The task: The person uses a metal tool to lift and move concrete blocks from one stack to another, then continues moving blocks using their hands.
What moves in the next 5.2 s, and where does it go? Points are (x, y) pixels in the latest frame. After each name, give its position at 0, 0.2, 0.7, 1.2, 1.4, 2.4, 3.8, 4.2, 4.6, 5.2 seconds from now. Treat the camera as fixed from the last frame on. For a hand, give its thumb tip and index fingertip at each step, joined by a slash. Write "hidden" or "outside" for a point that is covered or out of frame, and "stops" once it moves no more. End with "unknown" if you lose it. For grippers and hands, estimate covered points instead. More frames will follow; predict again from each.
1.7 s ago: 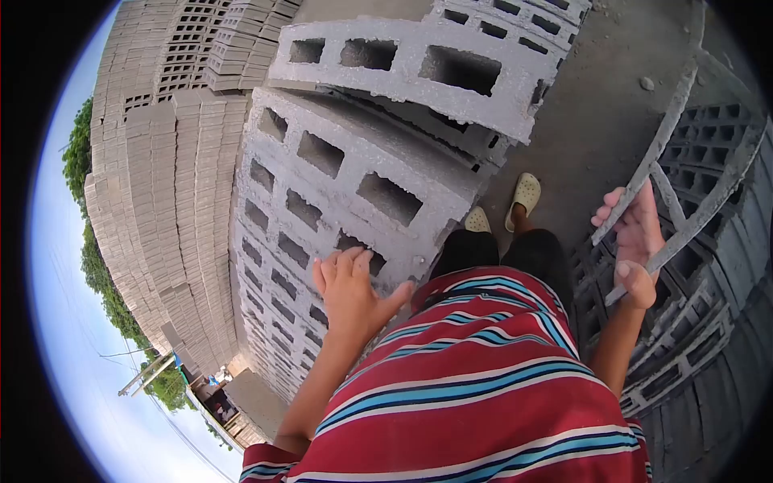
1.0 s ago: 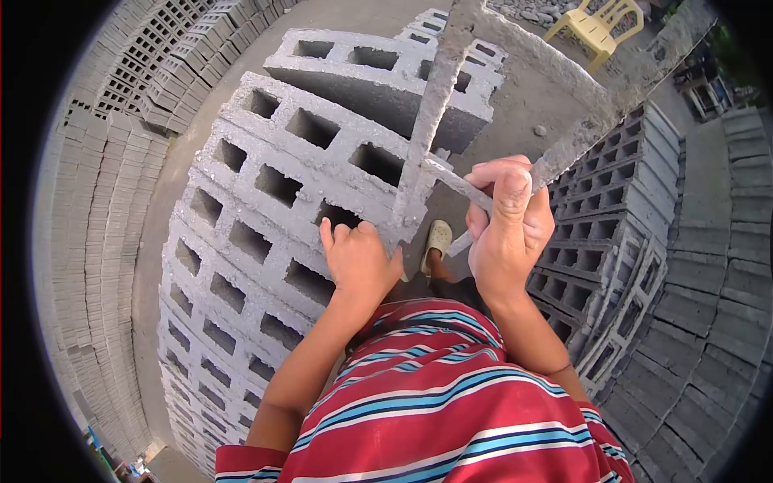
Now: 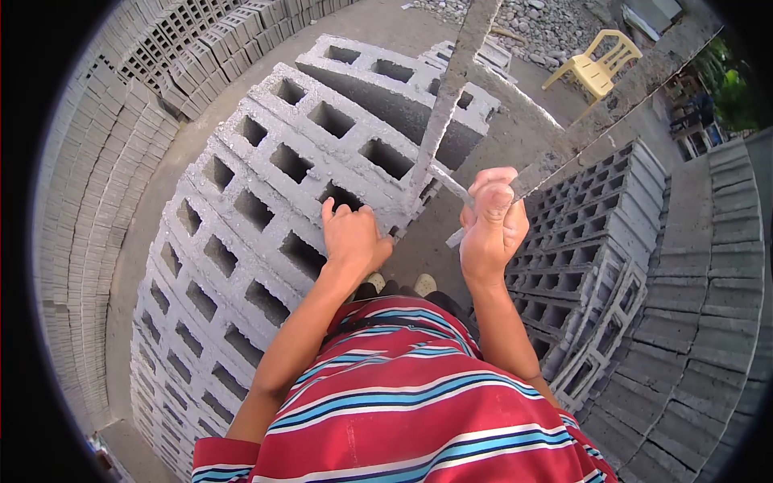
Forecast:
ladder-shaped metal frame tool: (519, 103) (565, 97) (548, 111) (559, 127) (546, 117) (571, 89) (417, 51) (464, 16) (427, 53) (489, 31)
right hand: (500, 186)/(477, 192) (517, 187)/(489, 187) (512, 195)/(485, 203) (516, 208)/(485, 203) (516, 207)/(484, 211) (505, 190)/(477, 193) (406, 129)/(399, 135) (421, 122)/(409, 133) (430, 135)/(419, 145) (468, 132)/(442, 149)

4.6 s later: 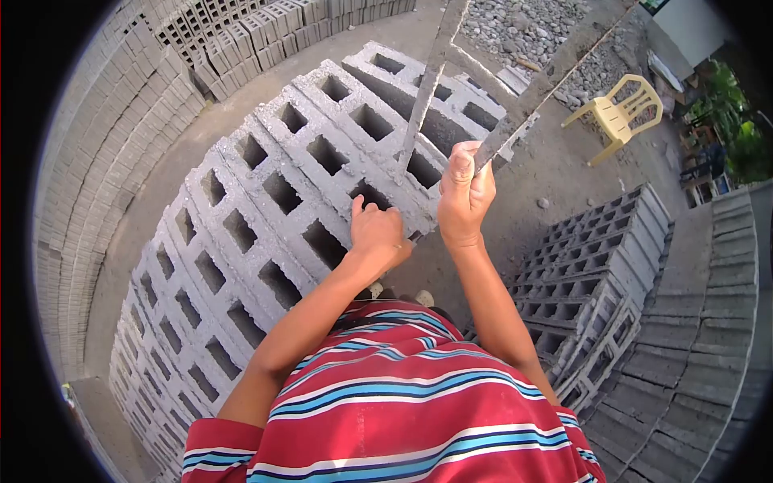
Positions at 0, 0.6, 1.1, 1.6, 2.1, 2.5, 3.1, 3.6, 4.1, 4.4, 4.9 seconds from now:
ladder-shaped metal frame tool: (486, 78) (540, 70) (563, 61) (501, 81) (576, 67) (486, 92) (505, 81) (452, 50) (468, 41) (527, 21) (411, 30)
right hand: (479, 148)/(464, 155) (510, 150)/(484, 162) (577, 162)/(500, 181) (538, 165)/(476, 187) (576, 160)/(511, 188) (533, 171)/(474, 193) (548, 162)/(482, 182) (508, 137)/(456, 166) (512, 128)/(453, 153) (504, 103)/(450, 139) (448, 96)/(417, 138)

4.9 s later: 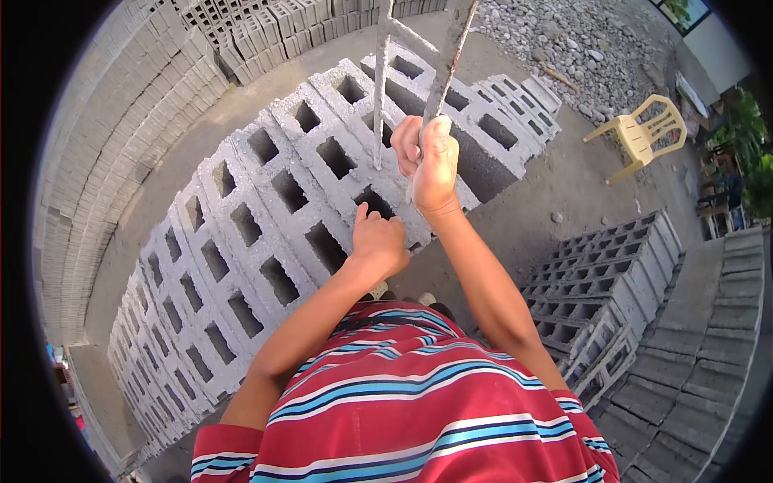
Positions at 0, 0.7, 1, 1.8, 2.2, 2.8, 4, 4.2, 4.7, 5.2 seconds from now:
ladder-shaped metal frame tool: (417, 45) (391, 33) (377, 37) (624, 91) (621, 273) (599, 201) (445, 232) (436, 231) (432, 217) (417, 241)
left hand: (405, 254)/(389, 229) (405, 255)/(389, 231) (403, 255)/(387, 234) (410, 255)/(388, 229) (434, 248)/(409, 210) (429, 248)/(396, 213) (399, 257)/(380, 247) (400, 257)/(384, 242) (413, 255)/(387, 243) (398, 253)/(375, 234)
right hand: (448, 119)/(417, 157) (422, 108)/(402, 144) (420, 98)/(396, 134) (603, 196)/(544, 212) (597, 331)/(556, 325) (601, 245)/(572, 258) (478, 283)/(470, 294) (479, 284)/(471, 293) (455, 272)/(454, 283) (458, 288)/(459, 290)

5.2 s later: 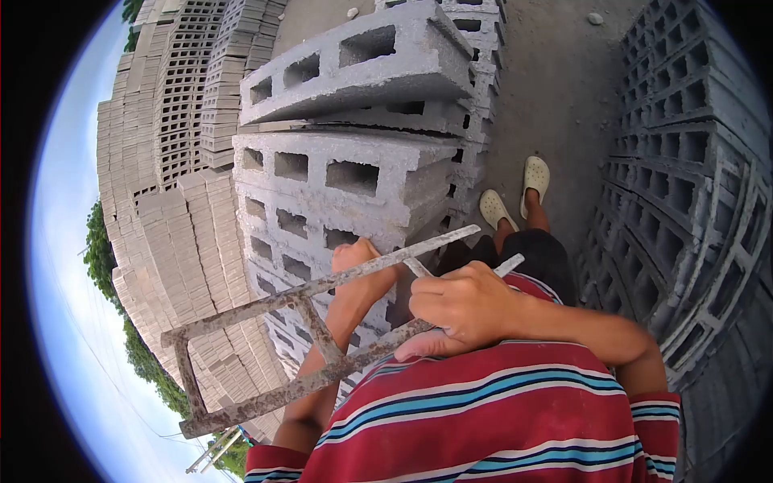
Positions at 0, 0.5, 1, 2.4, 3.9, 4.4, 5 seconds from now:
ladder-shaped metal frame tool: (320, 330) (356, 251) (426, 153) (577, 102) (490, 216) (495, 201) (501, 192)
gray three-hole concrete block: (329, 168) (329, 168) (329, 168) (356, 155) (362, 159) stops
left hand: (397, 258)/(366, 256) (400, 260)/(371, 255) (395, 223)/(358, 210) (421, 174)/(380, 183) (390, 188)/(377, 169) stops
right hand: (406, 333)/(439, 303) (414, 289)/(447, 275) (502, 256)/(538, 245) (596, 211)/(597, 188) (495, 271)/(508, 242) (492, 266)/(508, 237) (489, 265)/(509, 238)

